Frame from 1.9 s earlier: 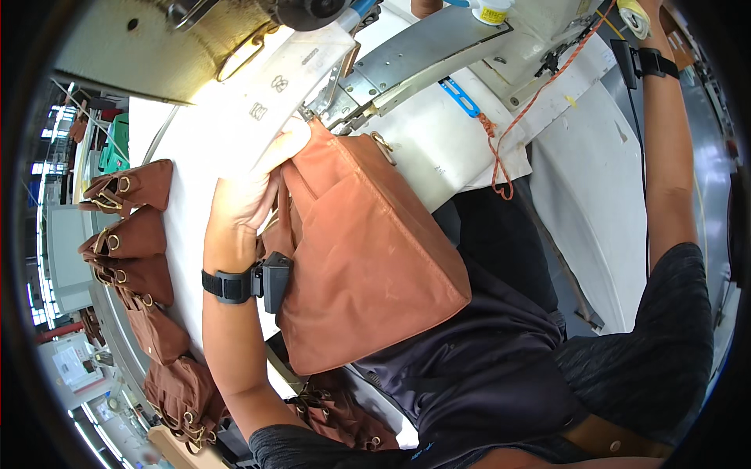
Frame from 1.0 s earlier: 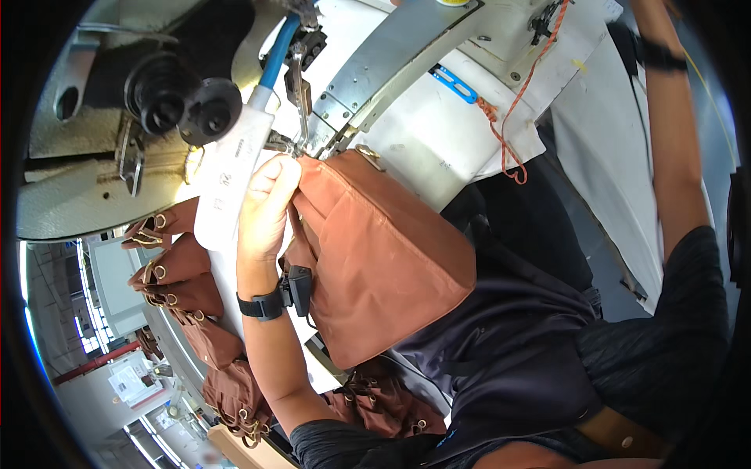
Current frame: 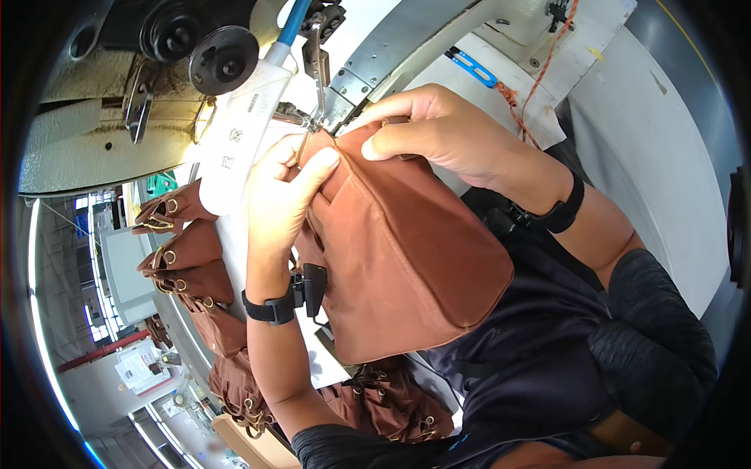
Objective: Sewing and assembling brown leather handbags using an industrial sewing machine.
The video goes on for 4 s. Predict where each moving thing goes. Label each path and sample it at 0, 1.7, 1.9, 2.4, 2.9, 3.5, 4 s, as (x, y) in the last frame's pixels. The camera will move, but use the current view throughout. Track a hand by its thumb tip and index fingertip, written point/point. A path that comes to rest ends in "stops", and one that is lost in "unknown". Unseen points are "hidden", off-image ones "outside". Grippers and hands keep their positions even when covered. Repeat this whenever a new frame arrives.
brown leather handbag: (393, 249) (388, 223) stops
left hand: (332, 154)/(330, 143) (333, 144)/(316, 115) (339, 137)/(320, 134) (334, 145)/(316, 154) (323, 143)/(297, 148) stops
right hand: (367, 150)/(342, 142) (368, 113)/(338, 93) (361, 120)/(329, 97) (349, 119)/(339, 90) (344, 117)/(339, 94) (335, 106)/(338, 82) (338, 110)/(339, 94)

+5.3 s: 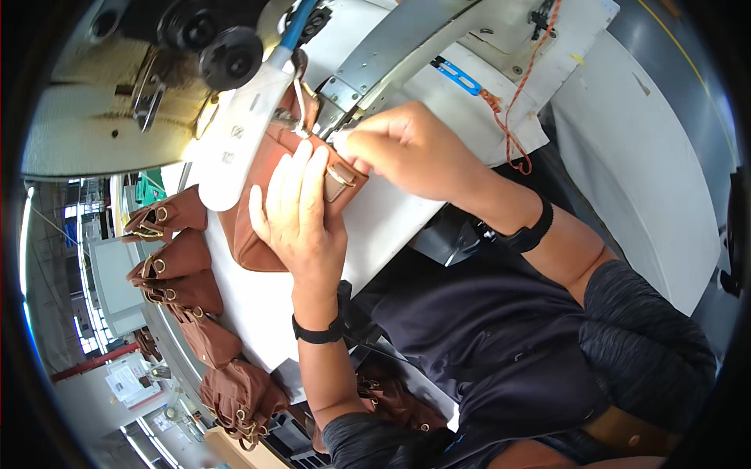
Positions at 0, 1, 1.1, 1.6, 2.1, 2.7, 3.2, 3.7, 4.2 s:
brown leather handbag: (287, 193) (282, 201) (278, 200) (278, 192) (268, 189) (271, 184) (269, 190) (267, 215) (268, 212)
left hand: (321, 192)/(320, 152) (361, 194)/(304, 154) (367, 193)/(302, 156) (364, 186)/(295, 155) (331, 174)/(309, 151) (327, 186)/(315, 178) (332, 180)/(322, 174) (338, 185)/(316, 167) (333, 166)/(316, 169)
right hand: (338, 140)/(368, 168) (352, 151)/(331, 162) (354, 149)/(329, 154) (347, 143)/(333, 159) (347, 144)/(345, 166) (345, 181)/(338, 168) (347, 180)/(341, 161) (352, 171)/(336, 184) (346, 160)/(329, 170)

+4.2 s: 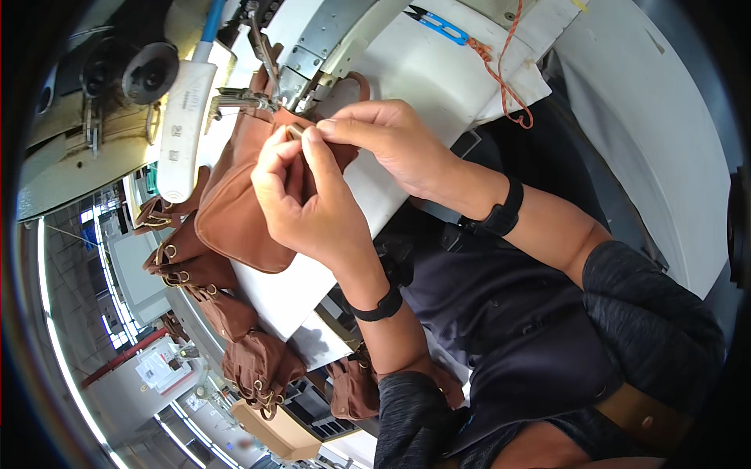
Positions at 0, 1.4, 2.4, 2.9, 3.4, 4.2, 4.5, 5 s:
brown leather handbag: (252, 190) (252, 184) (241, 183) (241, 174) (237, 171) (232, 169) (240, 172) (254, 186)
left hand: (313, 135)/(296, 141) (305, 137)/(291, 140) (286, 134)/(284, 134) (303, 156)/(276, 146) (242, 214)/(234, 196) (215, 231)/(206, 210) (242, 215)/(218, 193) (346, 171)/(263, 131)
right hand: (326, 128)/(312, 140) (320, 122)/(310, 135) (306, 117)/(304, 135) (314, 123)/(315, 136) (315, 147)/(293, 141) (340, 162)/(335, 143) (313, 157)/(301, 149) (318, 142)/(317, 146)

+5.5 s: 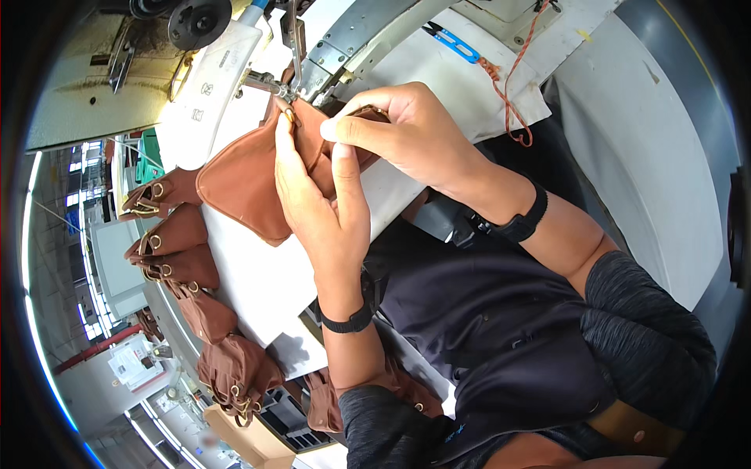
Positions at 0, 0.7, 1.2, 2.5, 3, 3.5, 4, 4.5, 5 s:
brown leather handbag: (276, 166) (268, 165) (259, 164) (250, 162) (244, 164) (242, 160) (239, 162) (251, 156) (257, 119)
left hand: (340, 145)/(288, 119) (311, 137)/(280, 112) (295, 123)/(265, 111) (317, 157)/(305, 109) (312, 153)/(304, 108) (314, 145)/(308, 108) (308, 158)/(301, 111) (337, 167)/(301, 128) (343, 120)/(273, 101)
right hand: (329, 130)/(325, 142) (332, 126)/(330, 137) (313, 108)/(326, 122) (326, 90)/(341, 122) (337, 54)/(333, 58) (333, 92)/(316, 82) (337, 99)/(312, 85) (334, 99)/(309, 80) (333, 78)/(319, 45)

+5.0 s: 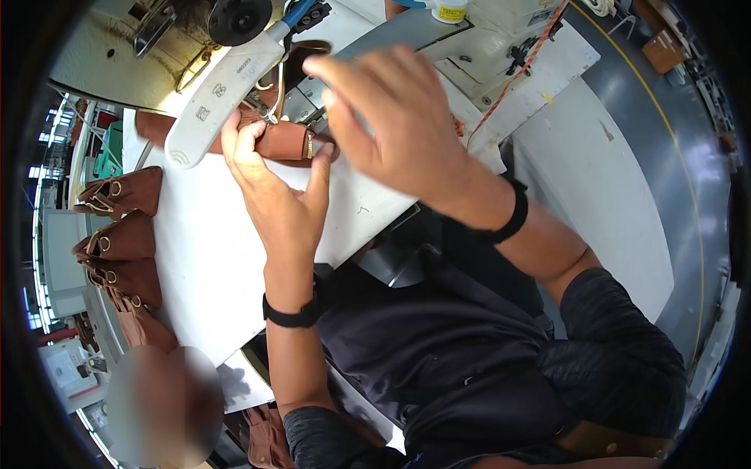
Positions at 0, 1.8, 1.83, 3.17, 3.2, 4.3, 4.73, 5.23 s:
brown leather handbag: (241, 131) (275, 100) (272, 101) (270, 97) (270, 98) (272, 101) (274, 97) (275, 85)
left hand: (319, 151)/(262, 116) (288, 161)/(276, 135) (288, 163)/(276, 135) (281, 155)/(274, 138) (280, 155)/(275, 138) (278, 143)/(277, 130) (273, 143)/(272, 129) (271, 141)/(272, 123)
right hand: (326, 107)/(321, 72) (294, 141)/(292, 156) (295, 137)/(289, 155) (316, 145)/(295, 164) (317, 145)/(295, 164) (347, 164)/(326, 161) (358, 169)/(340, 162) (323, 102)/(297, 104)

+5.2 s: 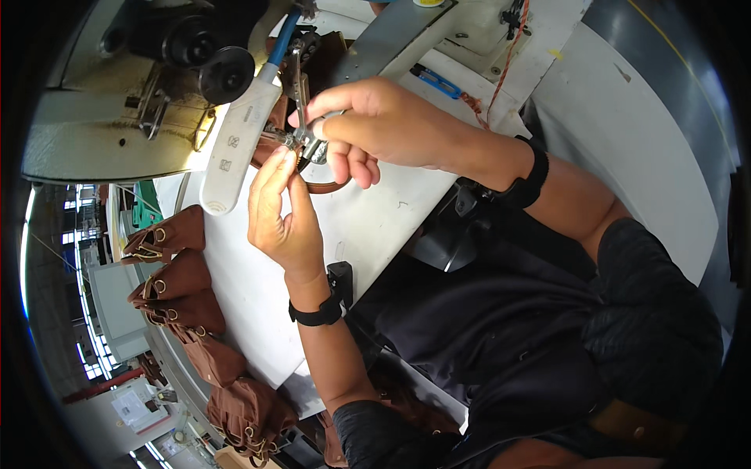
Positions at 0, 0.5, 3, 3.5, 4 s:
brown leather handbag: (282, 117) (246, 135) (273, 133) (288, 149) (231, 112)
left hand: (294, 168)/(289, 152) (301, 163)/(293, 153) (292, 170)/(285, 160) (283, 188)/(279, 176) (319, 193)/(289, 146)

